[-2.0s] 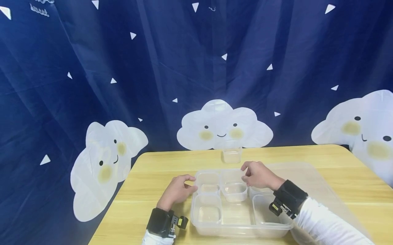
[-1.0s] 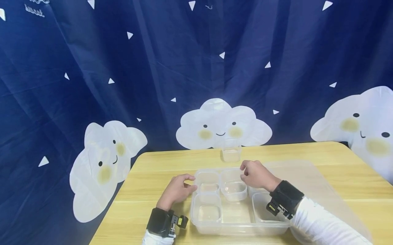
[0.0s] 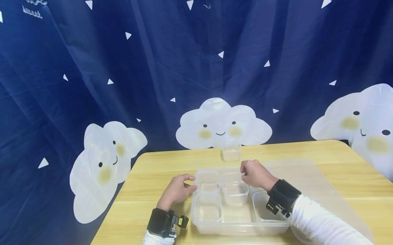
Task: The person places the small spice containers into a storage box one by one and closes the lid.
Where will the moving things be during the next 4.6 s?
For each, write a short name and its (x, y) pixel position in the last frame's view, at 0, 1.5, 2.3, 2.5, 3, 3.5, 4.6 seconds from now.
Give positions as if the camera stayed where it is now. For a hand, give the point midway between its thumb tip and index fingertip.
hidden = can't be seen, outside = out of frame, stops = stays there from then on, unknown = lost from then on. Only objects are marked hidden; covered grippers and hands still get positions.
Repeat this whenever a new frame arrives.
right hand: (243, 176) (243, 172) (241, 165) (242, 162) (241, 156) (239, 151) (240, 149)

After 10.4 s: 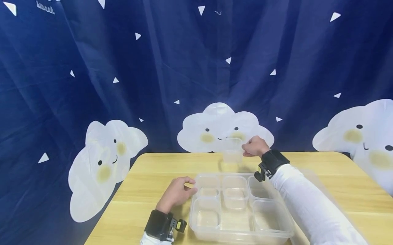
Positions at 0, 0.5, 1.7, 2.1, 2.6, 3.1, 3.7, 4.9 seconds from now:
small clear plastic spice container: (232, 151) (233, 150) (235, 150) (236, 151) (237, 153) (237, 156) (239, 160) (240, 171)
right hand: (244, 149) (244, 149) (247, 149) (249, 150) (251, 152) (251, 156) (253, 160) (257, 173)

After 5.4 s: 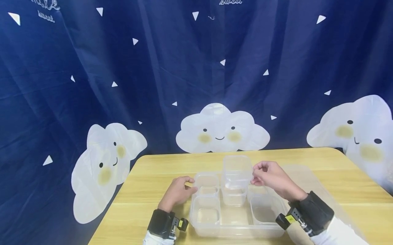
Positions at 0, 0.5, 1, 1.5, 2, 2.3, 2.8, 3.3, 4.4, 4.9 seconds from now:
small clear plastic spice container: (237, 172) (237, 179) (238, 185) (239, 192) (240, 195) (240, 197) (239, 202) (238, 204) (237, 208) (236, 208)
right hand: (253, 175) (253, 181) (254, 188) (256, 194) (257, 197) (257, 198) (255, 200) (253, 202) (248, 208) (248, 209)

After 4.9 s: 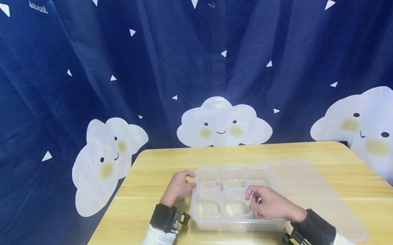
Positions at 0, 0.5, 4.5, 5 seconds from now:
translucent storage box lid: (313, 197) (313, 197) hidden (359, 202)
left hand: (195, 182) (195, 181) (316, 242) (319, 230)

